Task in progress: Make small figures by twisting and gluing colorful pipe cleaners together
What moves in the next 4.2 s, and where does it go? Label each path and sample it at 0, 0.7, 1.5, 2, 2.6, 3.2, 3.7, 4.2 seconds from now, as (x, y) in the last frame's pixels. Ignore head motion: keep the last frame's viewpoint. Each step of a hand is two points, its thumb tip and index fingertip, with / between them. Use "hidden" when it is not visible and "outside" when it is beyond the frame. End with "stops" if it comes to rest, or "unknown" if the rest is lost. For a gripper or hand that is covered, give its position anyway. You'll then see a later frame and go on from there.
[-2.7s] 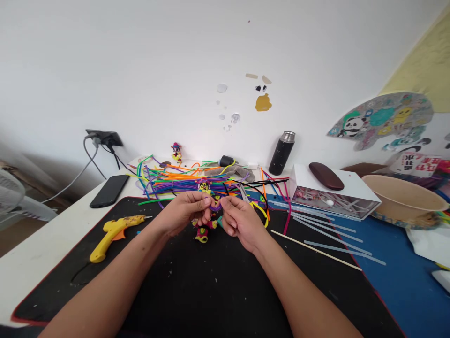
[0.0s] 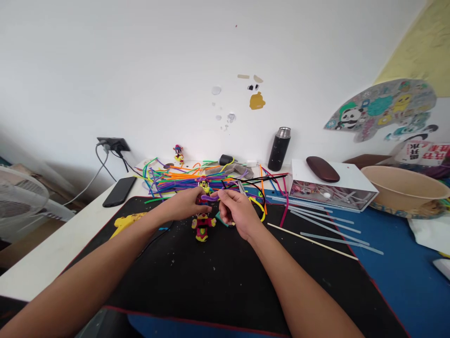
purple pipe cleaner piece: (210, 198) (202, 209) (203, 208) (212, 198) (218, 193) (219, 194) (216, 194) (211, 195)
magenta and yellow pipe cleaner figure body: (202, 226) (193, 197) (198, 195) (202, 217) (206, 217) stops
left hand: (211, 209)/(205, 202) (196, 181)/(188, 177) (199, 186)/(191, 179) (208, 198)/(202, 194) (215, 199)/(217, 191) (214, 198)/(215, 203) (212, 194)/(211, 194) (208, 191)/(206, 195)
right hand: (218, 189)/(210, 197) (207, 198)/(202, 208) (208, 196)/(208, 210) (218, 188)/(212, 199) (225, 183)/(220, 192) (221, 186)/(219, 198) (221, 185)/(218, 194) (217, 189)/(213, 197)

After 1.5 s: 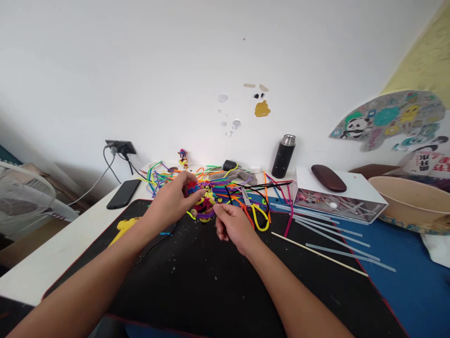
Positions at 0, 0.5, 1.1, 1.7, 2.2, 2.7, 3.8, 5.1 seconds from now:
purple pipe cleaner piece: (207, 214) (216, 204) (222, 199) (223, 200) (220, 201) (215, 202) stops
magenta and yellow pipe cleaner figure body: (202, 201) (204, 223) (208, 224) stops
left hand: (204, 191)/(195, 185) (211, 204)/(205, 200) (220, 206)/(221, 197) (217, 205)/(218, 210) (216, 201)/(215, 200) (213, 198)/(210, 201) (213, 202)/(210, 205) (215, 202)/(215, 202)
right hand: (212, 203)/(211, 217) (223, 194)/(215, 205) (230, 189)/(224, 199) (225, 193)/(223, 204) (226, 192)/(222, 201) (221, 195)/(217, 203) (218, 199)/(217, 209) (218, 202)/(216, 209)

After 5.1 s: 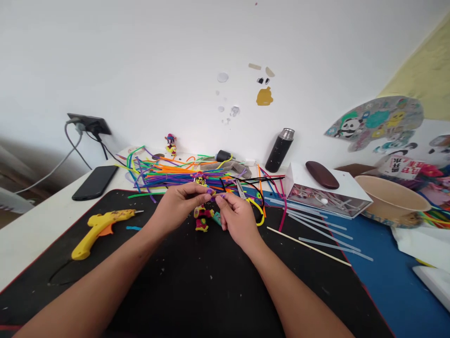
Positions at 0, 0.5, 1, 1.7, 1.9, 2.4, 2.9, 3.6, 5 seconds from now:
purple pipe cleaner piece: (212, 193) (181, 169) (178, 164) (193, 180) (193, 179) (201, 183) (209, 190) (211, 190) (208, 204)
yellow pipe cleaner: hidden hidden hidden (207, 161) (210, 161) (214, 195) (210, 221) (211, 221) (206, 227)
left hand: (214, 197)/(212, 196) (183, 167)/(186, 169) (176, 163)/(179, 167) (186, 170)/(192, 178) (186, 169)/(193, 177) (194, 174)/(199, 179) (205, 185)/(206, 187) (207, 187)/(206, 188) (212, 194)/(212, 193)
right hand: (216, 196)/(213, 204) (222, 192)/(217, 200) (225, 168)/(223, 171) (219, 166)/(221, 169) (225, 163)/(226, 166) (206, 179)/(210, 187) (207, 197)/(209, 204) (210, 195)/(212, 203) (206, 196)/(208, 204)

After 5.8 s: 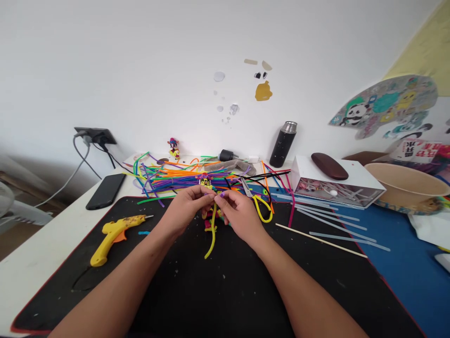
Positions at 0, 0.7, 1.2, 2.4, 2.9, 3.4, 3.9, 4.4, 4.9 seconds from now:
purple pipe cleaner piece: (218, 194) (222, 189) (219, 191) hidden hidden (229, 210) (226, 200) (225, 204) (224, 208)
yellow pipe cleaner: (213, 233) (222, 223) (213, 229) (224, 223) (213, 205) (225, 201) (220, 201) (210, 204) (223, 202)
left hand: (219, 196)/(215, 199) (218, 196)/(214, 198) (218, 195)/(212, 194) (206, 197)/(211, 200) (204, 194)/(208, 198) (216, 208)/(219, 213) (218, 201)/(218, 204) (208, 194)/(212, 198) (216, 204)/(221, 209)
right hand: (214, 196)/(217, 205) (214, 197)/(216, 205) (211, 206)/(211, 211) (215, 214)/(217, 216) (216, 212)/(216, 215) (230, 193)/(229, 197) (212, 209)/(214, 220) (211, 212)/(210, 219) (228, 195)/(225, 199)

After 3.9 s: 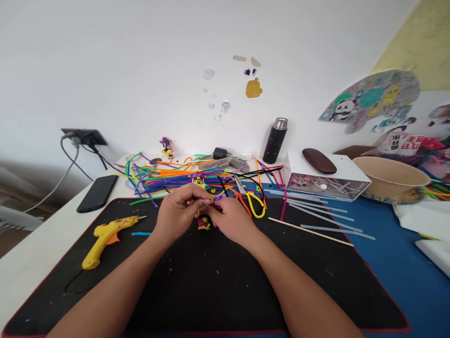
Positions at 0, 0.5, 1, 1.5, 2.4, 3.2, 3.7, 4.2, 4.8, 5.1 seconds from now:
purple pipe cleaner piece: (218, 198) (217, 202) (216, 206) (227, 210) hidden hidden hidden (216, 207) (222, 206) (217, 201)
yellow pipe cleaner: (212, 199) (202, 202) (215, 200) (222, 202) (207, 205) (204, 202) (205, 203) (215, 202) (217, 200) (213, 199)
left hand: (209, 199)/(209, 202) (200, 193)/(204, 196) (208, 202)/(213, 206) (217, 209)/(215, 215) (204, 197)/(207, 200) (202, 194)/(206, 194) (202, 196)/(205, 197) (207, 204)/(212, 209) (211, 205)/(214, 211) (208, 201)/(209, 204)
right hand: (205, 207)/(207, 218) (204, 210)/(202, 217) (220, 193)/(218, 197) (224, 189)/(221, 194) (207, 207)/(210, 219) (205, 208)/(203, 212) (206, 209)/(206, 213) (218, 195)/(218, 198) stops

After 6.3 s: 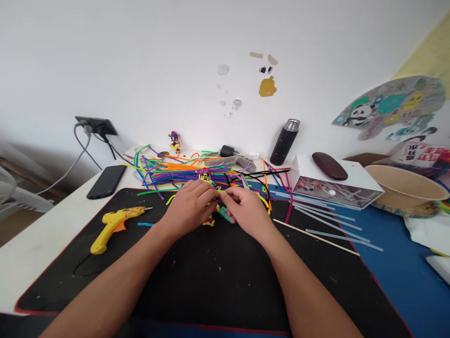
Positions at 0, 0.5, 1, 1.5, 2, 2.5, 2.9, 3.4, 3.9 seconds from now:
purple pipe cleaner piece: (224, 196) (223, 196) (218, 191) (215, 187) (210, 182) (216, 190) (216, 202) (216, 203) (214, 196)
yellow pipe cleaner: (219, 192) (221, 193) (222, 192) (220, 190) (214, 190) (215, 194) (216, 198) (217, 198) (219, 201)
left hand: (217, 199)/(218, 199) (216, 201)/(217, 201) (222, 195)/(219, 190) (219, 193)/(214, 189) (215, 186)/(208, 185) (219, 191)/(211, 191) (218, 200)/(213, 198) stops
right hand: (221, 194)/(221, 204) (225, 190)/(226, 201) (227, 190)/(225, 198) (226, 192)/(225, 199) (215, 200)/(217, 210) (211, 202)/(212, 217) (217, 201)/(217, 210) (220, 199)/(220, 205) (223, 196)/(222, 203)

